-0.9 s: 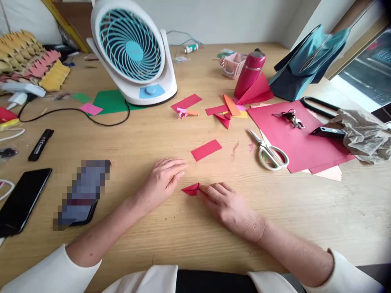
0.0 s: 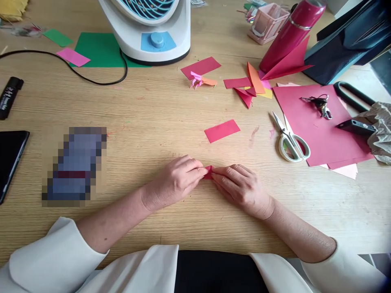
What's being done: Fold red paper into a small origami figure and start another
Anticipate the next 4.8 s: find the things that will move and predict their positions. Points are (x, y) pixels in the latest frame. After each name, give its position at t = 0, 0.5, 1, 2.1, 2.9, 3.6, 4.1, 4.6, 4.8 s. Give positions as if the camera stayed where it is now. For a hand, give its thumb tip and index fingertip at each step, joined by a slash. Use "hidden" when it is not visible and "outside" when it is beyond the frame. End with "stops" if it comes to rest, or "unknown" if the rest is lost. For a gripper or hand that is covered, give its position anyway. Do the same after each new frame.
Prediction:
small red origami figure: (209, 172) (208, 172) (213, 170) (219, 171) (210, 172) (212, 179) (213, 174) (222, 173) (223, 174)
left hand: (202, 175)/(207, 176) (209, 175)/(209, 172) (210, 173)/(209, 173) (210, 180)/(218, 175) (211, 181)/(211, 171) (207, 182)/(210, 183) (222, 167)/(219, 167) (227, 169)/(220, 171) (225, 167)/(219, 173)
right hand: (218, 182)/(211, 178) (217, 179)/(212, 175) (227, 179)/(219, 177) (232, 180)/(228, 180) (231, 176)/(224, 172) (232, 175)/(222, 172) (228, 175)/(226, 164) (225, 174)/(229, 179) (226, 175)/(229, 179)

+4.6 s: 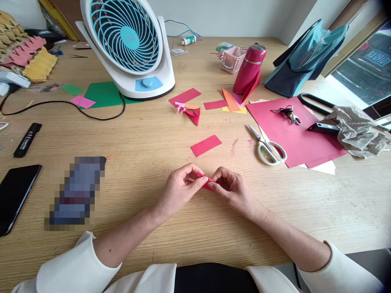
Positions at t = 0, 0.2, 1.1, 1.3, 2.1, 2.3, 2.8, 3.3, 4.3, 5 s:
small red origami figure: (205, 182) (205, 183) (209, 185) (209, 186) (203, 184) (203, 186) (201, 189) (198, 192) stops
left hand: (208, 178)/(203, 181) (206, 177)/(202, 182) (208, 185)/(205, 187) (207, 185)/(205, 189) (198, 181)/(199, 184) (198, 183)/(198, 186) (198, 184)/(199, 189) (192, 201)/(200, 197) (196, 192)/(196, 198) (190, 191)/(191, 197)
right hand: (208, 183)/(213, 187) (207, 183)/(213, 187) (207, 189)/(213, 192) (206, 189)/(210, 192) (209, 191)/(204, 185) (206, 194)/(204, 188) (205, 195)/(204, 197) (209, 200)/(201, 199) (207, 196)/(204, 200) (207, 193)/(206, 198)

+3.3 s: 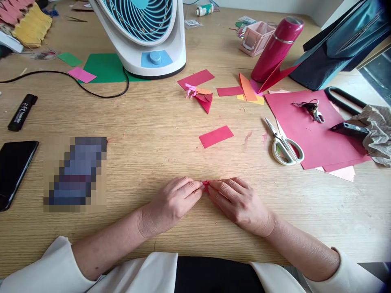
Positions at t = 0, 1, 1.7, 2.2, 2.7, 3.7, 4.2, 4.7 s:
left hand: (198, 194)/(206, 191) (203, 186)/(202, 192) (196, 184)/(196, 190) (195, 183)/(195, 189) (188, 183)/(191, 188) (214, 223)/(210, 184) (214, 227)/(213, 186) (215, 224)/(215, 185)
right hand: (216, 195)/(207, 193) (214, 191)/(210, 194) (214, 187)/(213, 193) (215, 186)/(215, 190) (216, 185)/(217, 191) (220, 188)/(218, 193) (221, 188)/(219, 193) (221, 187)/(214, 188)

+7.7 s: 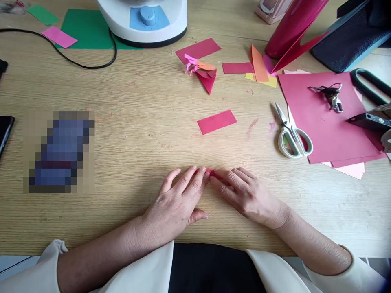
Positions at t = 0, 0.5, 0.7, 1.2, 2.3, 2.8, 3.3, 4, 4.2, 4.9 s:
small red origami figure: (210, 173) (211, 174) (211, 175) (208, 175) (204, 157) (205, 162) stops
left hand: (209, 209)/(207, 177) (207, 210)/(207, 177) (206, 205)/(208, 177) (206, 177)/(203, 173) (211, 161)/(205, 157) (214, 164)/(205, 161) (212, 167)/(205, 165) (216, 161)/(203, 163) (216, 159)/(204, 161) (217, 156)/(199, 158)
right hand: (223, 190)/(210, 182) (225, 191)/(219, 192) (227, 185)/(215, 182) (217, 180)/(210, 174) (205, 163)/(207, 168) (204, 165)/(209, 171) (203, 167)/(208, 173) (204, 166)/(214, 174) stops

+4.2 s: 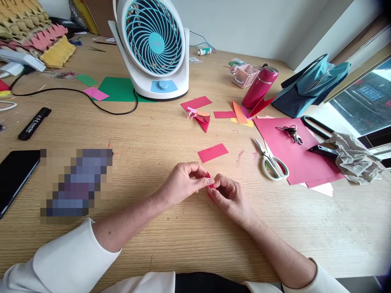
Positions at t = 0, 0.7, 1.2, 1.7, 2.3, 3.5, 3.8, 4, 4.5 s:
small red origami figure: (210, 183) (209, 183) (208, 187) (209, 186) (211, 182) (209, 179) (206, 176) (205, 174) (196, 165)
left hand: (217, 181)/(208, 184) (218, 179)/(204, 181) (207, 160)/(201, 169) (218, 181)/(209, 188) (222, 184)/(212, 185) (218, 183)/(209, 184) (217, 183)/(208, 183) (214, 181)/(206, 182) (204, 164)/(198, 167)
right hand: (208, 188)/(216, 195) (208, 189)/(216, 196) (207, 191)/(214, 198) (208, 191)/(214, 198) (207, 186)/(215, 192) (204, 187)/(211, 191) (205, 183)/(213, 190) (202, 183)/(209, 189) (203, 128)/(202, 120)

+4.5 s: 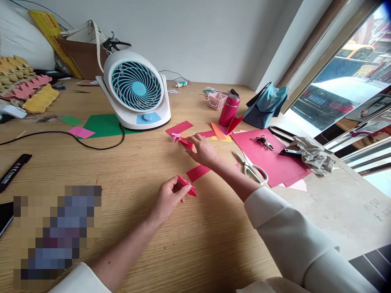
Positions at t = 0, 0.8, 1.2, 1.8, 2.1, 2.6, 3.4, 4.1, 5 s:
small red origami figure: (186, 186) (219, 173) (223, 172) (203, 142) (181, 149) (187, 174) (202, 199) (201, 198) (199, 195)
red folded paper triangle: (188, 144) (234, 165) stops
wide red paper strip: (199, 172) (199, 172) (199, 172) (199, 172) (205, 151) (212, 132) stops
white-handled scissors: (252, 169) (250, 167) (254, 165) (245, 164) (249, 167) stops
left hand: (193, 184)/(188, 188) (223, 175)/(225, 170) (225, 171)/(226, 168) (207, 141)/(208, 143) (186, 146)/(181, 147) (193, 172)/(188, 173) (210, 201)/(202, 202) (210, 199)/(204, 205) (209, 198)/(203, 201)
right hand: (188, 150)/(187, 143) (254, 173)/(252, 168) (256, 168)/(257, 167) (241, 172)/(236, 165) (201, 164)/(202, 156) (207, 153)/(205, 151) (203, 203)/(207, 208) (200, 208)/(205, 212) (203, 207)/(207, 212)

